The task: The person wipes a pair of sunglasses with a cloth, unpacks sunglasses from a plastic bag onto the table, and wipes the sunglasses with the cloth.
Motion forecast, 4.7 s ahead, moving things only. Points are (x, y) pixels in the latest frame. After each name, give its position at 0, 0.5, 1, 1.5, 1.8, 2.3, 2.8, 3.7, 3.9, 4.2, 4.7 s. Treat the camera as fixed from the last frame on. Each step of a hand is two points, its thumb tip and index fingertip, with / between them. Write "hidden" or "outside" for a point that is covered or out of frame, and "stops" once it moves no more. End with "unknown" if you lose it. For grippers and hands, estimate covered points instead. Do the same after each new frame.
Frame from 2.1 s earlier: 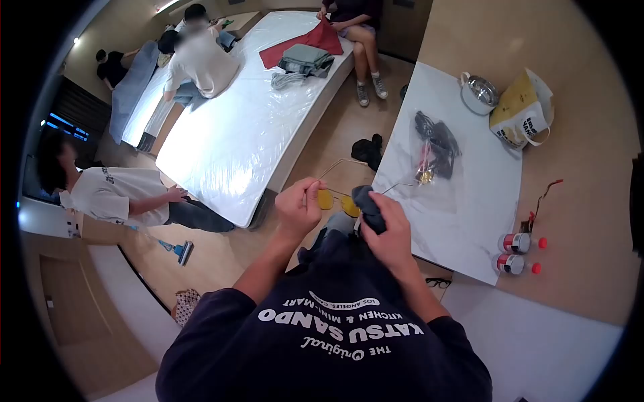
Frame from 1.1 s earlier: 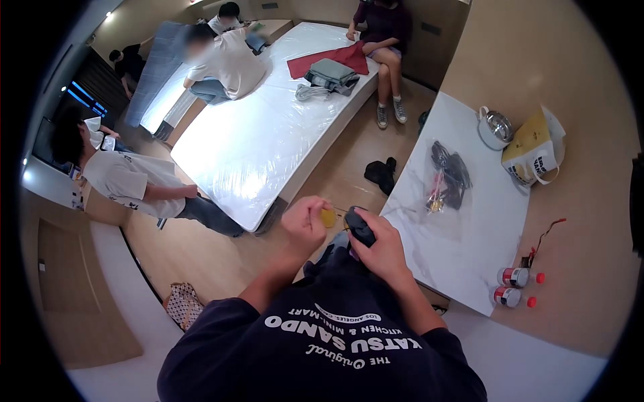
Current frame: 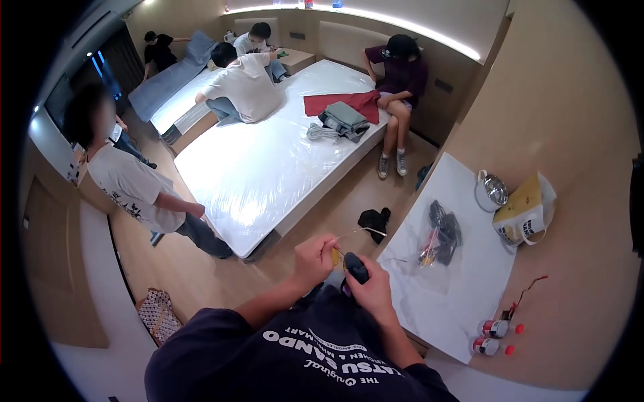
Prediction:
yellow-lens wire-frame sunglasses: (339, 257) (336, 257) (314, 260) (327, 259) (337, 260) (325, 255) (326, 243) (320, 252) (320, 253) (331, 252) (320, 237)
dark gray and purple cloth: (355, 269) (354, 272) (338, 267) (345, 273) (352, 274) (344, 276) (347, 257) (351, 276) (350, 279) (363, 275) (363, 267)
left hand: (331, 239)/(334, 241) (328, 236)/(331, 237) (302, 240)/(305, 237) (320, 242)/(323, 240) (330, 242)/(333, 241) (313, 233)/(317, 233) (304, 226)/(311, 231) (294, 230)/(300, 234) (297, 229)/(304, 229) (306, 239)/(316, 234) (290, 231)/(298, 226)
right hand: (347, 274)/(355, 259) (347, 279)/(351, 267) (331, 274)/(334, 260) (339, 282)/(340, 263) (347, 282)/(345, 263) (342, 286)/(339, 263) (343, 274)/(343, 244) (343, 283)/(346, 253) (344, 283)/(344, 255) (358, 278)/(359, 249) (359, 272)/(365, 255)

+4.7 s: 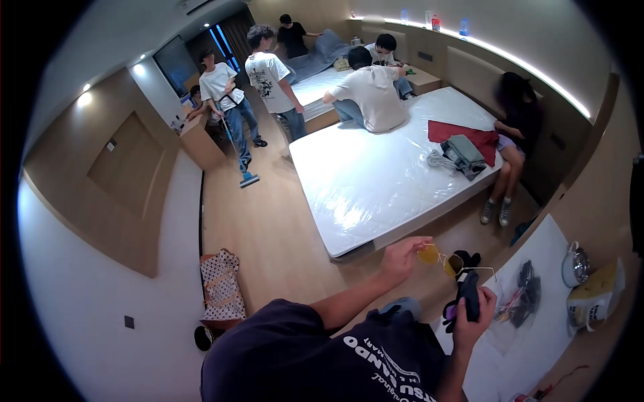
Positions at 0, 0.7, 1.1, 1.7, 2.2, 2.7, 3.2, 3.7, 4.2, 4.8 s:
yellow-lens wire-frame sunglasses: (442, 258) (445, 261) (452, 271) (443, 269) (446, 277) (448, 278) (430, 279) (420, 283) (435, 287) (438, 288)
dark gray and purple cloth: (468, 297) (451, 294) (465, 287) (451, 299) (451, 287) (468, 287) (445, 288) (423, 296) (441, 298) (433, 298)
left hand: (417, 244)/(426, 242) (416, 249)/(423, 248) (430, 256)/(435, 255) (422, 254)/(427, 252) (433, 266)/(437, 263) (427, 266)/(436, 261) (413, 269)/(422, 264) (417, 278)/(423, 274) (424, 278)/(430, 274) (422, 266)/(428, 264)
right hand: (463, 302)/(474, 287) (444, 306)/(453, 287) (456, 299)/(467, 282) (444, 304)/(456, 287) (442, 296)/(453, 279) (457, 291)/(472, 278) (438, 293)/(449, 279) (415, 306)/(421, 285) (435, 301)/(448, 283) (428, 314)/(430, 296)

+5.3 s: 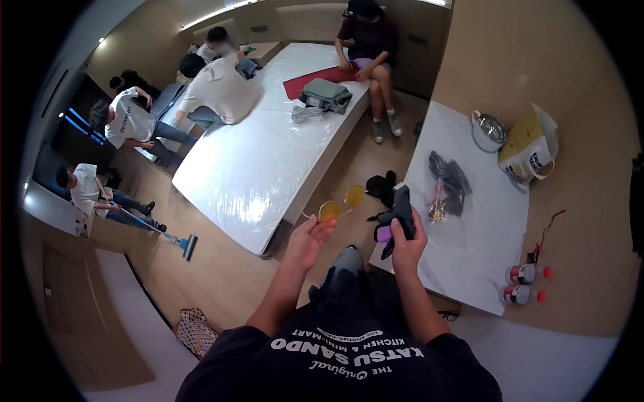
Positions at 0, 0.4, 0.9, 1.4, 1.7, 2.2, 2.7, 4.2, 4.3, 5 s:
yellow-lens wire-frame sunglasses: (343, 204) (359, 211) (350, 206) (353, 202) (345, 194) (357, 200) (345, 201) (350, 208) (353, 206) (338, 198)
dark gray and purple cloth: (399, 215) (376, 215) (377, 193) (359, 204) (402, 211) (420, 268) (400, 239) (414, 251) (412, 250) (369, 261)
left hand: (311, 217)/(323, 216) (331, 221)/(345, 220) (320, 219)/(334, 216) (324, 216)/(337, 215) (316, 211)/(329, 210) (325, 212)/(337, 211) (315, 212)/(326, 213) (319, 225)/(330, 221) (321, 224)/(333, 220) (310, 223)/(324, 215)
right hand: (395, 221)/(402, 207) (372, 236)/(367, 213) (373, 215)/(368, 192) (361, 226)/(352, 205) (416, 201)/(406, 199) (419, 259)/(425, 257) (414, 248)/(417, 236) (405, 257)/(417, 244) (405, 251)/(416, 244) (364, 257)/(364, 241)

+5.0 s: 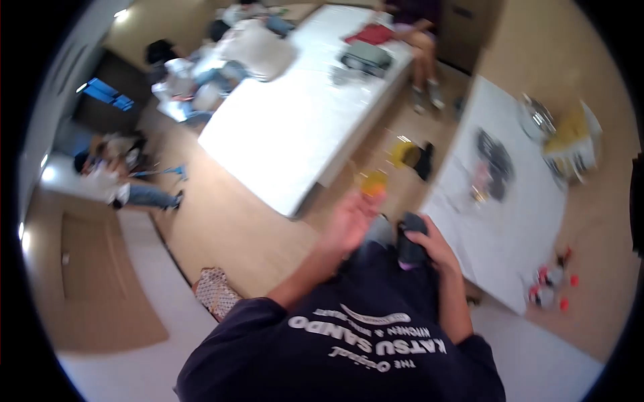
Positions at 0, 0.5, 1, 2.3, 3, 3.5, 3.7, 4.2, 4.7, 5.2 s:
yellow-lens wire-frame sunglasses: (387, 169) (394, 170) (414, 161) (396, 151) (413, 156) (411, 160) (412, 161) (407, 158) (426, 175) (433, 178)
dark gray and purple cloth: (412, 240) (432, 235) (441, 230) (461, 231) (453, 227) (455, 236) (457, 233) (458, 238) (467, 197) (445, 188)
left hand: (355, 193)/(370, 186) (359, 189)/(374, 183) (376, 177)/(391, 172) (365, 173)/(377, 165) (378, 169)/(391, 168) (374, 174)/(390, 173) (375, 174)/(391, 173) (371, 175)/(384, 170) (382, 179)/(394, 181) (391, 186)/(398, 193)
right hand: (408, 236)/(408, 218) (444, 223)/(445, 221) (433, 239)/(441, 230) (481, 214)/(481, 215) (435, 237)/(446, 215) (441, 251)/(467, 222) (445, 242)/(467, 226) (450, 242)/(467, 232) (464, 192)/(476, 179) (438, 195)/(448, 178)

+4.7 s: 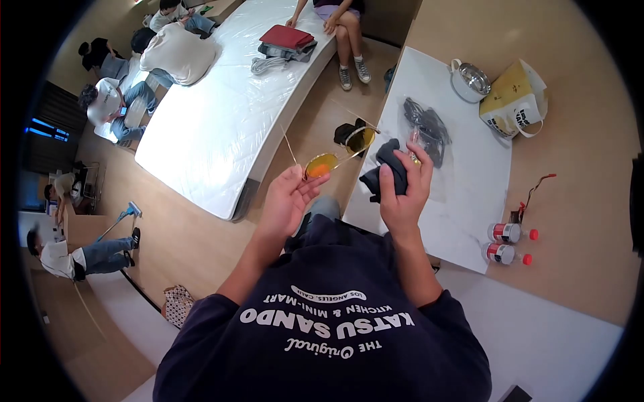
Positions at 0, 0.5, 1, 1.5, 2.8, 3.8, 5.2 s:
yellow-lens wire-frame sunglasses: (342, 155) (349, 157) (350, 155) (349, 152) (341, 151) (340, 142) (353, 139)
dark gray and purple cloth: (387, 171) (361, 167) (369, 154) (390, 136) (353, 153) (334, 167) (389, 203)
left hand: (295, 168)/(308, 167) (305, 173)/(313, 179) (310, 174)/(321, 174) (311, 175)/(321, 173) (309, 172)/(318, 172) (306, 164)/(316, 167) (306, 146)/(317, 153)
right hand: (384, 166)/(396, 150) (355, 174)/(361, 155) (364, 164)/(369, 144) (380, 145)/(387, 124) (346, 169)/(348, 150) (335, 182)/(330, 165) (391, 190)/(396, 176)

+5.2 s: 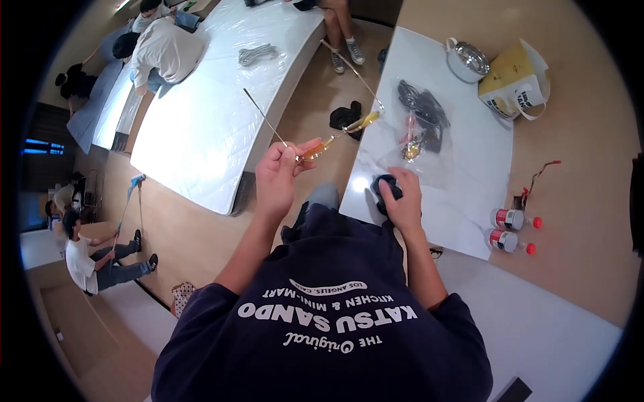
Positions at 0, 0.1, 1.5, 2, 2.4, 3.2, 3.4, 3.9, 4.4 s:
yellow-lens wire-frame sunglasses: (339, 136) (363, 149) (364, 187) (388, 198) (433, 194) (417, 156) (417, 138) stops
left hand: (289, 148)/(301, 154) (307, 152)/(317, 160) (333, 188)/(343, 182) (361, 187)/(365, 175) (366, 201)/(368, 190) (359, 203)/(363, 193) (360, 200)/(360, 189) (364, 207)/(366, 197) (375, 187)/(379, 183)
right hand: (386, 184)/(391, 168) (407, 162)/(404, 148) (400, 176)/(398, 174) (412, 204)/(412, 208) (449, 210)/(449, 215) (421, 177)/(419, 175) (399, 165)/(410, 152) (423, 181)/(424, 179) (426, 190)/(425, 189)

